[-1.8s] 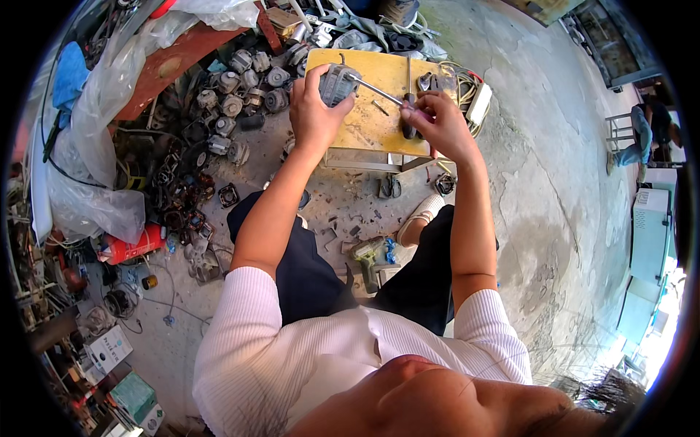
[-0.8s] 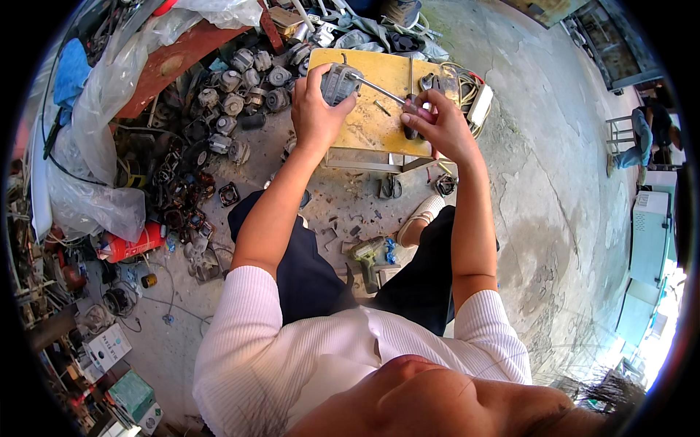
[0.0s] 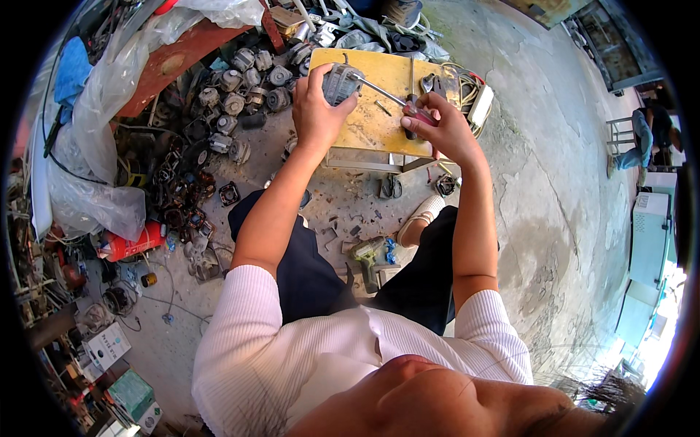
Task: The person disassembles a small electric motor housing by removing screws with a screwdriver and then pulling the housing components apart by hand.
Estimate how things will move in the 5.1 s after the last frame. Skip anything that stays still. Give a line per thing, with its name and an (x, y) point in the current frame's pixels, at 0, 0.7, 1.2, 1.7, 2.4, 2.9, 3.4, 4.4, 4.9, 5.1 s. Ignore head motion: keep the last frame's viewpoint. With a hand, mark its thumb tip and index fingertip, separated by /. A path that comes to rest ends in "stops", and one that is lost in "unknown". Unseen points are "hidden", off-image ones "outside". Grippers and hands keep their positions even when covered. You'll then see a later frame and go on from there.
small gray electric motor: (340, 84) (342, 84) (341, 84) (342, 85) (355, 89) stops
red-handled socket screwdriver: (400, 103) (401, 102) (402, 102) (413, 96) (395, 89) (394, 89) (393, 88) stops
left hand: (353, 96)/(330, 68) (354, 96)/(330, 68) (354, 97)/(331, 67) (353, 97)/(331, 68) (363, 103)/(351, 71) stops
right hand: (406, 114)/(413, 112) (406, 108)/(414, 106) (406, 109)/(414, 111) (416, 106)/(434, 109) (381, 93)/(376, 81) (378, 94)/(374, 82) (379, 94)/(373, 83) (371, 92)/(373, 80) (368, 93)/(374, 86) (370, 92)/(376, 86)

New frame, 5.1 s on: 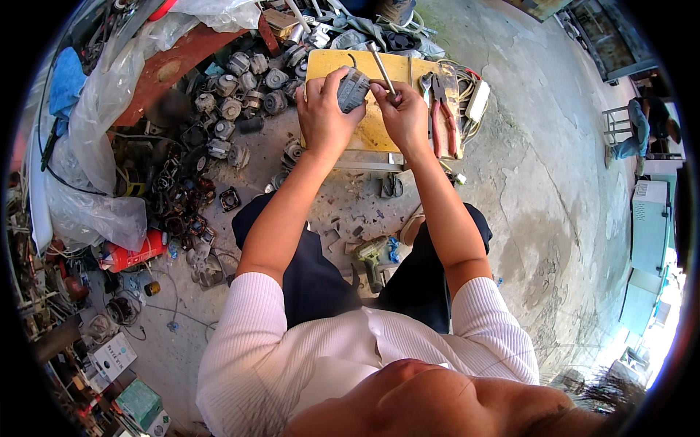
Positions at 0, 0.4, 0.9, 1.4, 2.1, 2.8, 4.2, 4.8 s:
small gray electric motor: (351, 90) (350, 90) (350, 89) (350, 89) (356, 94) (370, 102) (361, 86) (339, 84)
red-handled socket screwdriver: (389, 84) (400, 83) (393, 86) (385, 90) (376, 62) (414, 80) (424, 71) (419, 95)
left hand: (361, 102)/(347, 71) (360, 103)/(344, 71) (362, 103)/(345, 69) (365, 105)/(336, 65) (366, 110)/(345, 70) (375, 119)/(363, 82) (366, 106)/(346, 69) (353, 96)/(331, 66)
right hand: (369, 93)/(376, 87) (383, 97)/(387, 91) (375, 99)/(379, 91) (368, 97)/(371, 88) (359, 72)/(367, 66) (402, 98)/(417, 102) (407, 81)/(405, 79) (434, 105)/(423, 101)

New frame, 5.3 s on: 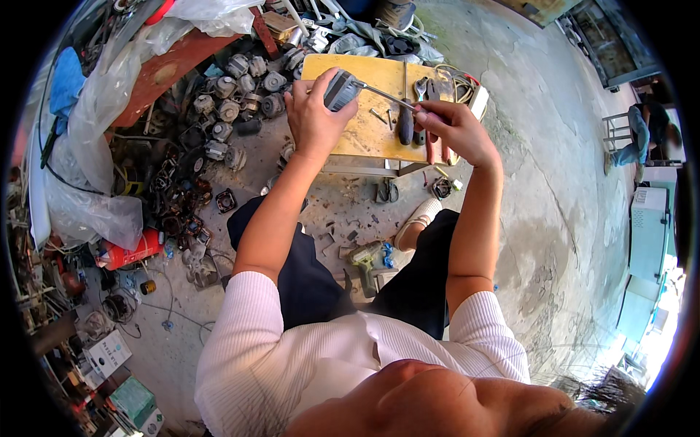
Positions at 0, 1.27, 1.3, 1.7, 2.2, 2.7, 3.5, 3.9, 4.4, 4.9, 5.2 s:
small gray electric motor: (340, 90) (333, 91) (334, 91) (333, 92) (332, 92) (329, 90) stops
red-handled socket screwdriver: (407, 106) (393, 109) (394, 109) (393, 109) (393, 107) (393, 100) stops
left hand: (353, 101)/(336, 71) (349, 100)/(326, 73) (350, 100)/(327, 73) (349, 101)/(326, 73) (347, 99)/(323, 73) (346, 98)/(320, 73) stops
right hand: (421, 114)/(414, 111) (408, 106)/(404, 127) (409, 106)/(404, 127) (402, 115)/(407, 124) (405, 104)/(401, 117) (412, 93)/(406, 114) (409, 96)/(405, 112) (411, 91)/(402, 102) (401, 103)/(401, 119) (403, 105)/(403, 121) (405, 107)/(407, 110)

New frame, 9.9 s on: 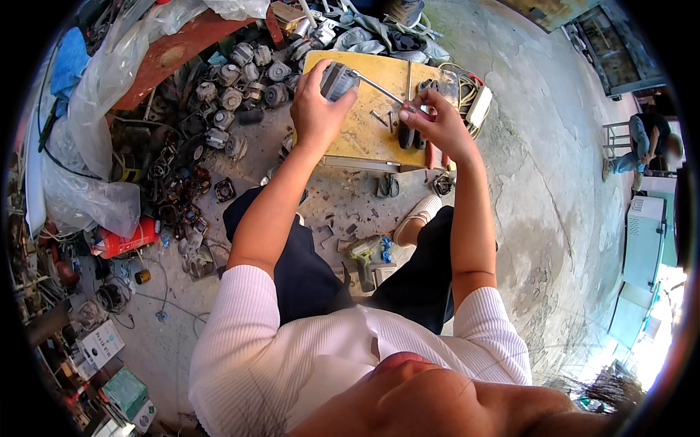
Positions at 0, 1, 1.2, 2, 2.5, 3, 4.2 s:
small gray electric motor: (337, 82) (335, 82) (336, 81) (337, 83) (336, 82) (337, 84) (355, 94)
left hand: (353, 91)/(328, 62) (351, 91)/(326, 63) (352, 91)/(326, 64) (354, 92)/(327, 64) (353, 91)/(327, 64) (352, 92)/(327, 65) (362, 105)/(355, 73)
right hand: (407, 106)/(403, 104) (405, 113)/(411, 111) (406, 110)/(414, 101) (407, 115)/(415, 112) (405, 114)/(415, 107) (409, 111)/(424, 105) (385, 103)/(377, 88)

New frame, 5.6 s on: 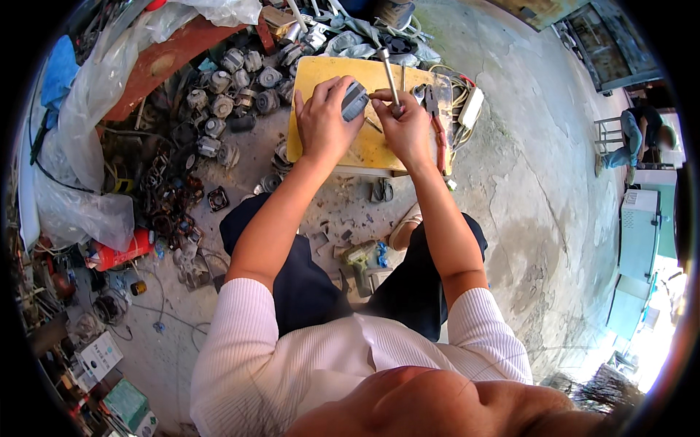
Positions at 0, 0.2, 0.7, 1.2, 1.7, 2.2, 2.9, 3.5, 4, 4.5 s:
small gray electric motor: (351, 101) (352, 101) (350, 100) (350, 101) (344, 99) (344, 100) (351, 94) (344, 94) (343, 92) (322, 81)
red-handled socket screwdriver: (395, 96) (397, 94) (379, 108) (390, 97) (375, 95) (375, 99) (397, 90) (418, 86) (437, 76) (399, 105)
long metal screw: (370, 97) (370, 98) (370, 98) (371, 99) hidden hidden hidden (391, 122) stops
left hand: (358, 109)/(351, 79) (358, 110)/(350, 79) (358, 109)/(348, 73) (358, 116)/(342, 70) (342, 80)/(343, 70) (339, 58)/(335, 59) (367, 89)/(361, 76) (347, 97)/(315, 75) (354, 112)/(323, 84) (340, 93)/(303, 72)
right hand: (375, 104)/(376, 97) (377, 102)/(378, 97) (369, 114)/(370, 104) (377, 108)/(380, 94) (355, 109)/(374, 88) (359, 105)/(373, 89) (379, 101)/(388, 98) (405, 103)/(410, 107) (427, 83)/(421, 78) (414, 120)/(405, 104)

